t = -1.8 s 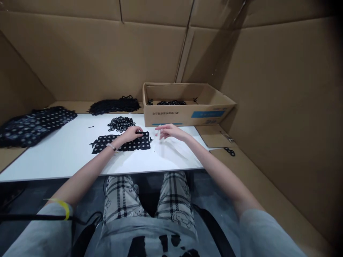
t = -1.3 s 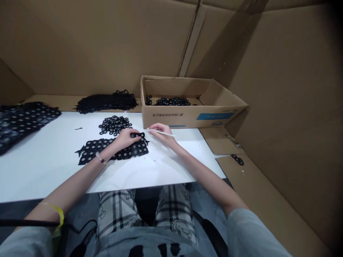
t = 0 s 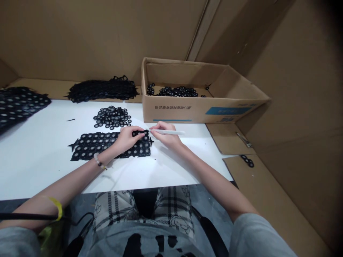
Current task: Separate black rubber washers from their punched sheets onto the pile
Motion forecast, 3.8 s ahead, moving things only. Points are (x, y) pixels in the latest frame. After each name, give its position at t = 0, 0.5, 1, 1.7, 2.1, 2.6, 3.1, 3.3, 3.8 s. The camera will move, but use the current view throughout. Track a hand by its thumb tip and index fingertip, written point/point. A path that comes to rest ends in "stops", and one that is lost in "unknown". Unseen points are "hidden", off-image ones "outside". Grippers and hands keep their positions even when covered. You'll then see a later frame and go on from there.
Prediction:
black punched rubber washer sheet: (111, 146) (113, 144) (115, 145) (116, 145) (121, 145) (121, 145) (121, 145) (122, 144) (126, 146)

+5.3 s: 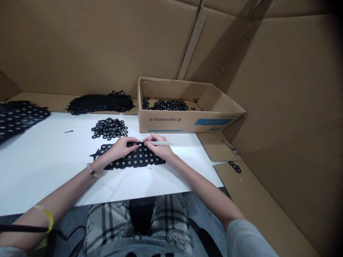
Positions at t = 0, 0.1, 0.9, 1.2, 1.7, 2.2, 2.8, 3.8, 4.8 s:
black punched rubber washer sheet: (129, 156) (129, 155) (129, 156) (130, 155) (133, 155) (133, 154) (138, 153) (139, 155) (144, 154)

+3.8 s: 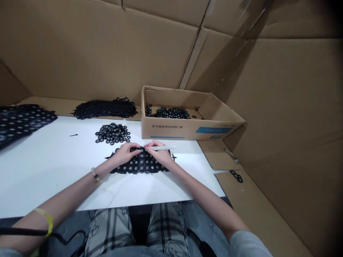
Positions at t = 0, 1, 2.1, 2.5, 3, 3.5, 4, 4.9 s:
black punched rubber washer sheet: (141, 161) (145, 160) (146, 160) (145, 162) (147, 161) (150, 162) (150, 160) (153, 160)

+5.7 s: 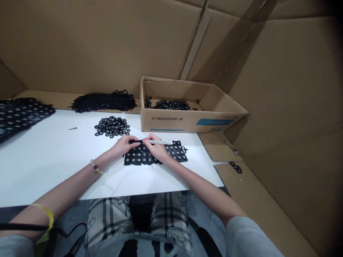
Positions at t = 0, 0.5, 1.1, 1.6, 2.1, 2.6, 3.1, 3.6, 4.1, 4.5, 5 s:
white pen-shaped tool: (158, 142) (159, 140) (157, 143) (161, 140) (162, 140) (160, 141) (157, 142) (158, 142) (159, 142) (159, 141) (167, 135)
left hand: (141, 144)/(140, 144) (139, 146)/(139, 145) (141, 145)/(142, 144) (141, 144)/(142, 143) (140, 144)/(141, 143) (140, 144)/(141, 144) (141, 143)/(141, 143) (140, 144)/(141, 143) (142, 144)/(143, 144) (141, 143)/(142, 141) (137, 133)/(135, 134)
right hand: (144, 140)/(146, 143) (145, 140)/(148, 143) (142, 141)/(146, 144) (146, 139)/(149, 144) (147, 140)/(150, 143) (146, 140)/(150, 144) (143, 140)/(146, 144) (143, 140)/(147, 143) (144, 139)/(148, 143) (145, 139)/(148, 144) (151, 134)/(156, 139)

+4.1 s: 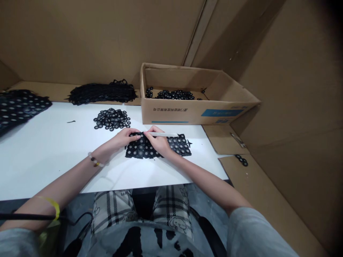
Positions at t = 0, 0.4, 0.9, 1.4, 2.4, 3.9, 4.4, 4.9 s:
black punched rubber washer sheet: (157, 146) (158, 145) (162, 144) (165, 144) (164, 149) stops
white pen-shaped tool: (161, 134) (161, 134) (170, 127) (173, 127) (171, 128) (167, 127) (167, 127) (165, 131)
left hand: (143, 137)/(145, 137) (142, 136)/(143, 134) (137, 125)/(136, 126) (119, 114)/(118, 133) unknown
right hand: (146, 131)/(149, 136) (146, 131)/(150, 137) (153, 126)/(158, 132) (156, 125)/(161, 130) (153, 128)/(157, 132) (151, 129)/(155, 133) (151, 132)/(155, 135) (149, 136)/(153, 138)

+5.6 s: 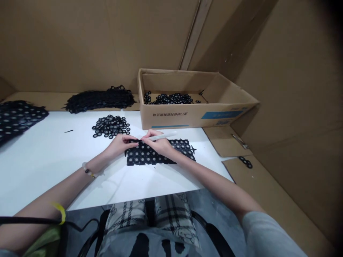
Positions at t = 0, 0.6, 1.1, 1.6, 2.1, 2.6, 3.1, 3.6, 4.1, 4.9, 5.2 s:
white pen-shaped tool: (160, 136) (157, 138) (158, 138) (161, 137) (160, 139) (161, 141) (164, 137) (156, 141) stops
left hand: (139, 144)/(139, 141) (140, 144)/(137, 140) (139, 143)/(136, 136) (139, 143)/(136, 142) (138, 143)/(137, 132) (140, 143)/(138, 130) (137, 148)/(129, 151) (136, 148)/(132, 143) (138, 147)/(136, 137) (134, 150)/(132, 149) (134, 150)/(133, 148)
right hand: (142, 138)/(147, 141) (142, 138)/(146, 142) (142, 136)/(146, 141) (142, 136)/(146, 140) (140, 137)/(143, 140) (140, 137)/(145, 141) (143, 136)/(146, 139) (140, 142)/(142, 143) (139, 142)/(140, 143) (139, 144)/(142, 146) (139, 145)/(141, 146)

